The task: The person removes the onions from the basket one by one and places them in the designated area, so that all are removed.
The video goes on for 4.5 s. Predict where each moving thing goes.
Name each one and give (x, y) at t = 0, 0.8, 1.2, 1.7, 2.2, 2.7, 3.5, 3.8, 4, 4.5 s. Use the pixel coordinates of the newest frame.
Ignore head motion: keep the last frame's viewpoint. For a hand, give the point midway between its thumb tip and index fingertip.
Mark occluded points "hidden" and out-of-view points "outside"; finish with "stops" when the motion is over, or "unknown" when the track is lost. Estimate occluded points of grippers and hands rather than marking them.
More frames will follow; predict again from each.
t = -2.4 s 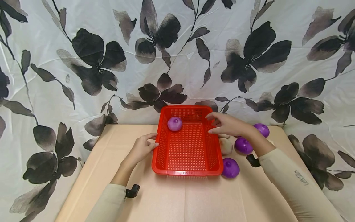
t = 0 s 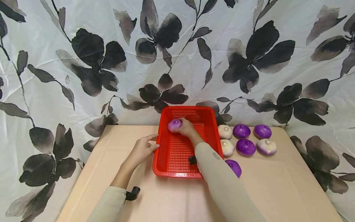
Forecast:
light purple onion: (175, 126) (181, 116) (192, 113) (219, 117) (241, 137) (252, 156) (255, 167) (254, 167) (255, 167) hidden
right hand: (174, 125) (179, 116) (188, 112) (217, 115) (240, 136) (253, 156) (256, 166) stops

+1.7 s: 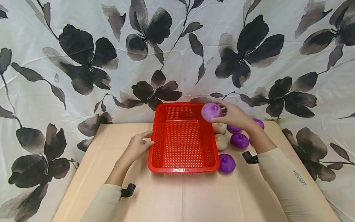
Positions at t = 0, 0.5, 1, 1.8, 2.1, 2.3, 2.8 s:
light purple onion: (211, 112) (234, 131) (245, 150) (248, 160) (247, 160) (248, 161) hidden
right hand: (211, 111) (233, 131) (246, 150) (249, 160) stops

